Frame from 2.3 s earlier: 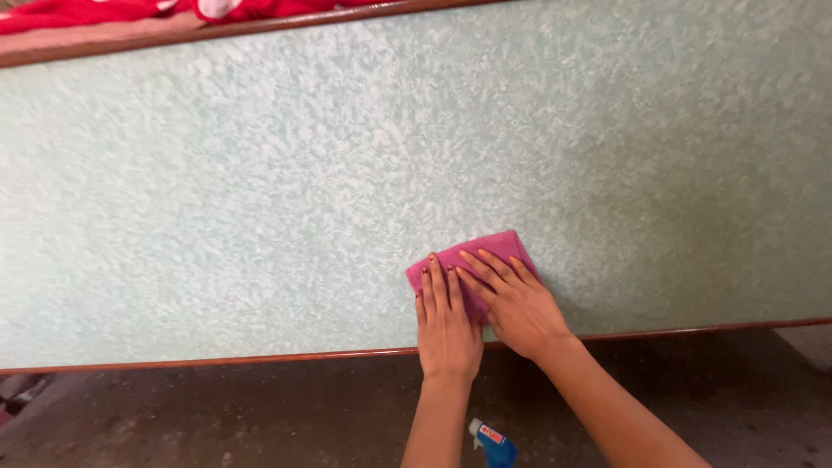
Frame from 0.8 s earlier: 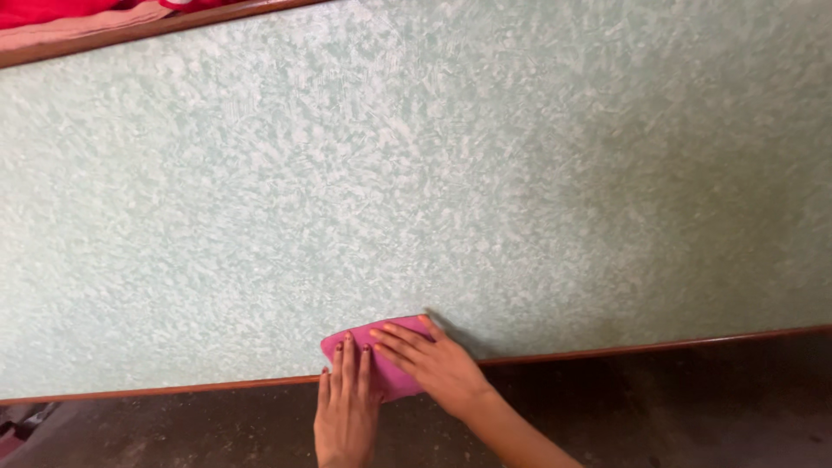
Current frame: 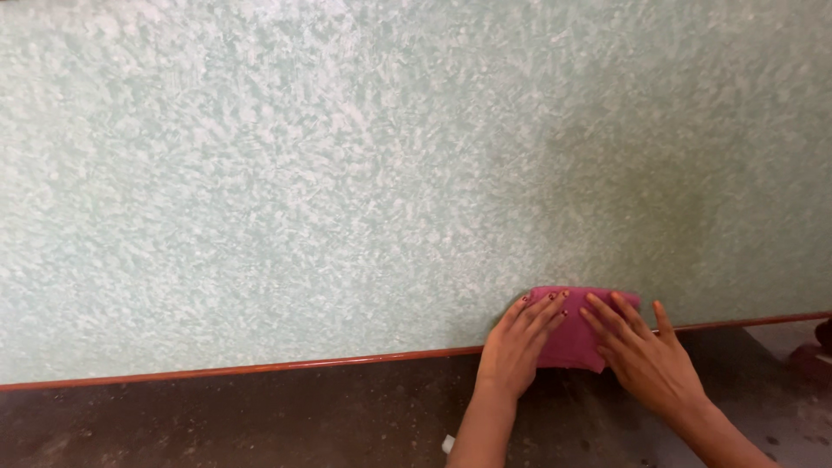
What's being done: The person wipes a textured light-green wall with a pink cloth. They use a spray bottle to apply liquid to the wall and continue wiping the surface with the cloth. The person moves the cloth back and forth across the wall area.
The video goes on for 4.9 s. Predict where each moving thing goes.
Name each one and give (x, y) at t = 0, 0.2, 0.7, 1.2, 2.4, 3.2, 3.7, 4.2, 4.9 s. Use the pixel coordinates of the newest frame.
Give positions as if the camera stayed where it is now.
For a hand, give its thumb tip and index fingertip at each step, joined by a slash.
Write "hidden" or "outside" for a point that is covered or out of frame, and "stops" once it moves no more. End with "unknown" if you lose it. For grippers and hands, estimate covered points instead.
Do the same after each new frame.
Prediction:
pink cloth: (578, 326) (540, 330) (329, 366) (507, 249) (467, 220) (348, 307) (428, 307) (473, 314) (380, 325)
left hand: (533, 346)/(562, 310) (489, 355)/(521, 316) (308, 415)/(306, 364) (501, 274)/(490, 228) (475, 262)/(456, 207) (330, 354)/(332, 304) (413, 328)/(418, 283) (438, 336)/(456, 295) (372, 362)/(372, 317)
right hand: (601, 351)/(581, 303) (557, 358)/(545, 312) (373, 372)/(326, 345) (545, 277)/(532, 233) (496, 263)/(493, 210) (393, 323)/(339, 299) (472, 331)/(429, 300) (489, 341)/(464, 302) (405, 346)/(373, 312)

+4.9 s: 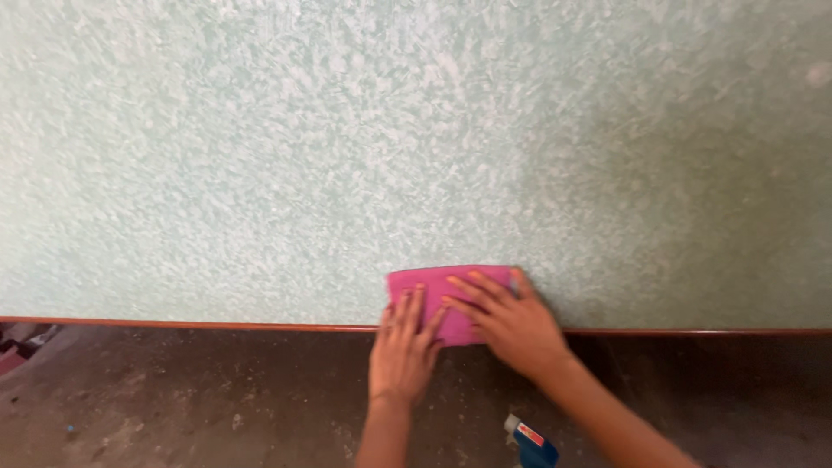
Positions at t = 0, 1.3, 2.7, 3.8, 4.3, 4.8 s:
pink cloth: (454, 306) (499, 254) (509, 253) (545, 272) (494, 152) (510, 286)
left hand: (444, 341)/(446, 297) (494, 287)/(477, 232) (398, 256)/(343, 217) (396, 276)/(354, 252) (374, 285)/(340, 260) (379, 297)/(340, 276)
right hand: (479, 329)/(448, 292) (526, 282)/(505, 241) (498, 290)/(469, 254) (576, 302)/(532, 278) (456, 197)/(454, 138) (518, 320)/(492, 287)

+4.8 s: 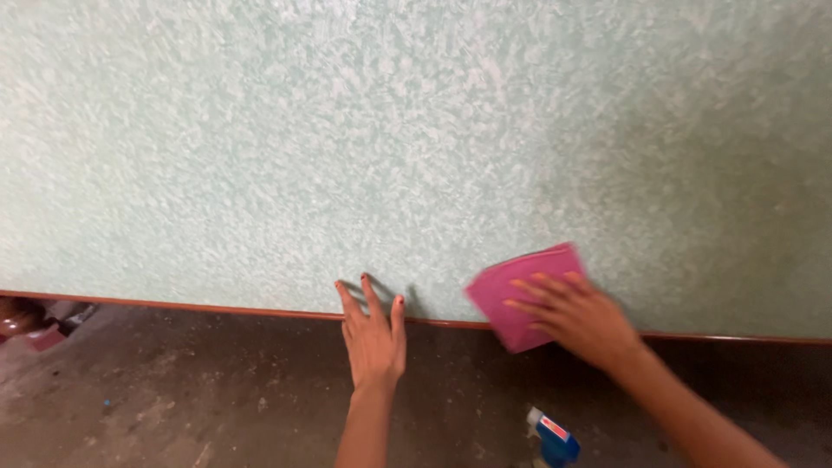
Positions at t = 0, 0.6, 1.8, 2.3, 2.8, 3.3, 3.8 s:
pink cloth: (529, 296) (532, 225) (509, 362) (461, 423) (400, 433) outside outside
left hand: (399, 299)/(362, 276) (418, 289)/(382, 265) (485, 373)/(445, 300) (401, 400)/(402, 401) (370, 437)/(354, 409) (389, 422)/(387, 353) (388, 439)/(389, 343)
right hand: (536, 331)/(511, 297) (508, 263)/(499, 219) (521, 342)/(496, 323) (453, 395)/(434, 369) (441, 431)/(430, 404) (499, 423)/(491, 390) outside

